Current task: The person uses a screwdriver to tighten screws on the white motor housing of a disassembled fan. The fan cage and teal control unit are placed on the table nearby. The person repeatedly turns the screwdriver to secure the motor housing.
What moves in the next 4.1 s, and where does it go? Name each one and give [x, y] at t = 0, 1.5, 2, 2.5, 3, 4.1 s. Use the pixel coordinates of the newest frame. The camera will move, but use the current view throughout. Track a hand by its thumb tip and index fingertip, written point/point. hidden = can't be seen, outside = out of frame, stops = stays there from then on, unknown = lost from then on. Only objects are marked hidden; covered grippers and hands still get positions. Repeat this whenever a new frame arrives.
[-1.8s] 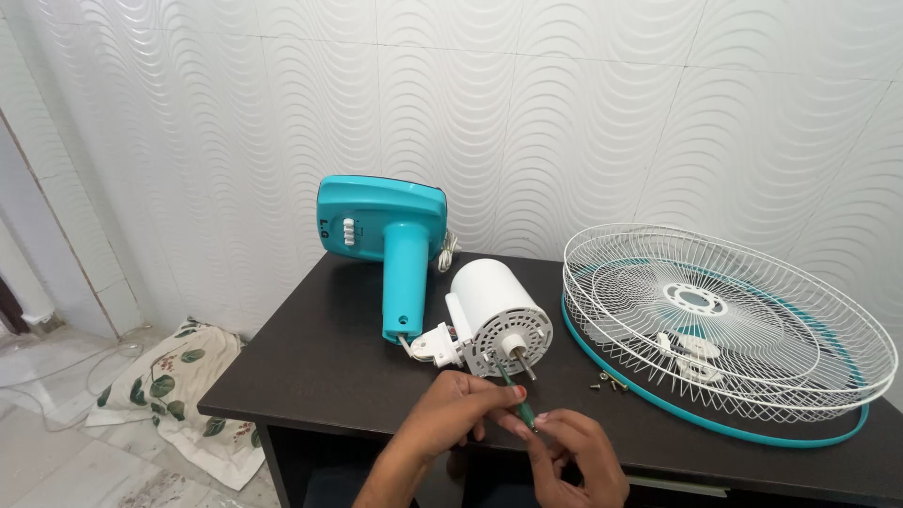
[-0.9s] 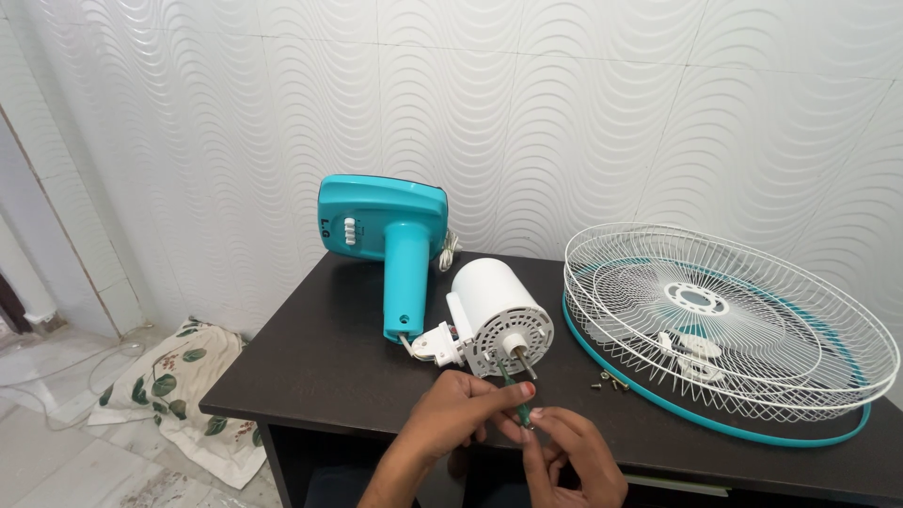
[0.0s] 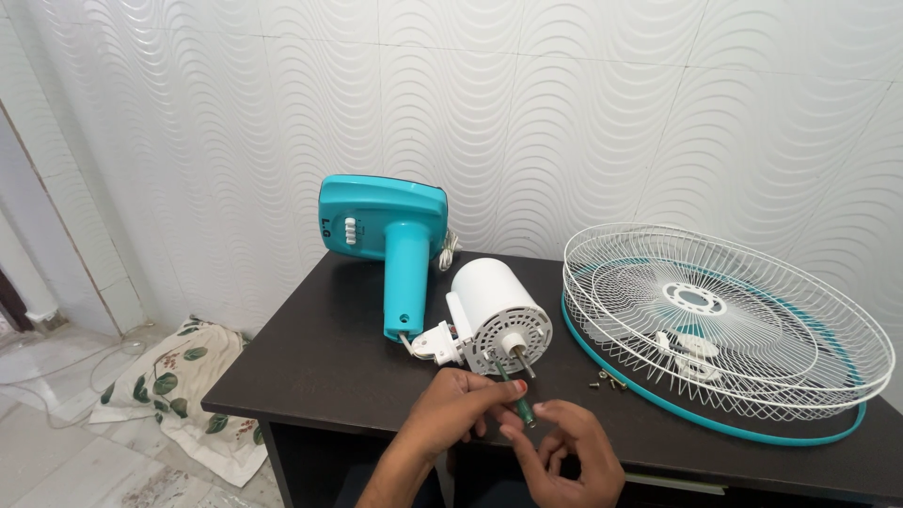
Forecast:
left hand: [519, 385]/[514, 410] [519, 384]/[516, 415] [510, 416]/[524, 384] [516, 405]/[511, 383] [515, 402]/[510, 382] [511, 410]/[511, 385]
right hand: [512, 430]/[539, 409] [526, 424]/[543, 413] [536, 421]/[534, 401] [517, 419]/[535, 404] stops

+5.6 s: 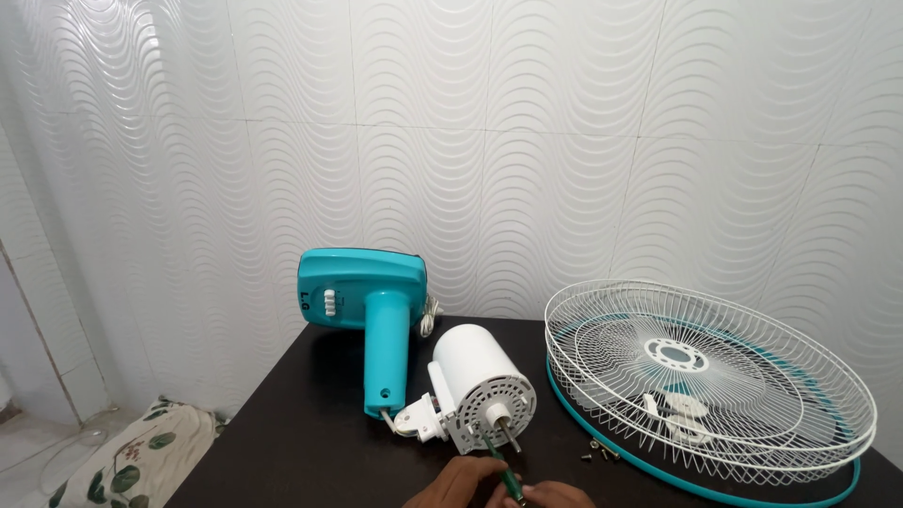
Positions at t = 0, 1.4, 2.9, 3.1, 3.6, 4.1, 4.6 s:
green-handled screwdriver: [506, 476] [504, 465] [512, 420] [510, 420] [516, 411] stops
left hand: [505, 482]/[497, 465] [505, 481]/[500, 452] [481, 438]/[464, 350] [481, 437]/[464, 350] [479, 432]/[470, 358] [484, 431]/[476, 413] [479, 430]/[471, 424]
right hand: [518, 506]/[516, 492] [515, 491]/[523, 470] [524, 432]/[524, 414] [521, 430]/[521, 414] [526, 421]/[528, 398] [519, 421]/[520, 400] [517, 427]/[518, 406]

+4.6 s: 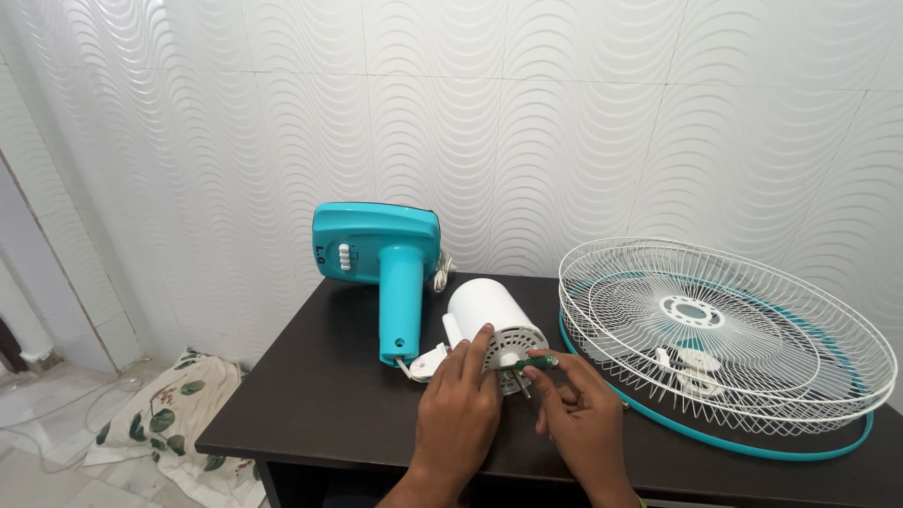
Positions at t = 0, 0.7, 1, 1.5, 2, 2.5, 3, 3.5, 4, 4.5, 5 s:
green-handled screwdriver: [525, 364] [525, 370] [525, 363] [542, 358] [510, 423] [506, 416] stops
left hand: [491, 381]/[484, 375] [492, 378]/[481, 375] [492, 382]/[479, 372] [491, 387]/[480, 371] [484, 397]/[492, 408] [494, 388]/[500, 407] [500, 393]/[500, 412] [496, 395]/[503, 408] [507, 394]/[496, 417] [513, 402]/[494, 431] [514, 401]/[495, 434]
right hand: [528, 378]/[530, 357] [527, 379]/[532, 362] [528, 373]/[528, 355] [545, 365]/[549, 350] [508, 436]/[523, 439] [505, 432]/[515, 426] [501, 433]/[515, 442] [502, 435]/[515, 441] [501, 436]/[512, 431] [499, 452]/[512, 443] [510, 449]/[520, 443]

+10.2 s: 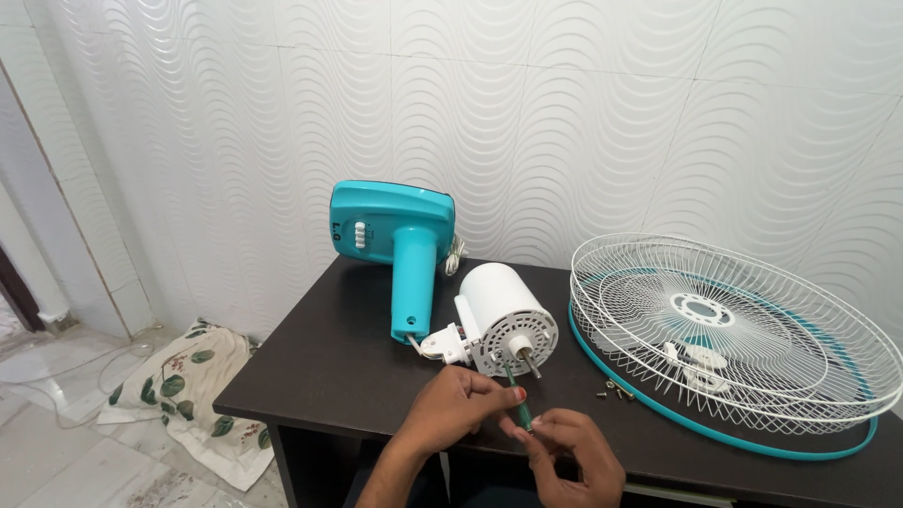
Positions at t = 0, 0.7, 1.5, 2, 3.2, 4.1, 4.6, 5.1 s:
right hand: [524, 434]/[536, 428] [528, 433]/[534, 420] [534, 440]/[528, 418] [534, 436]/[526, 425] [523, 437]/[532, 427] [531, 435]/[520, 417] [522, 437]/[531, 424] [522, 439]/[524, 426]

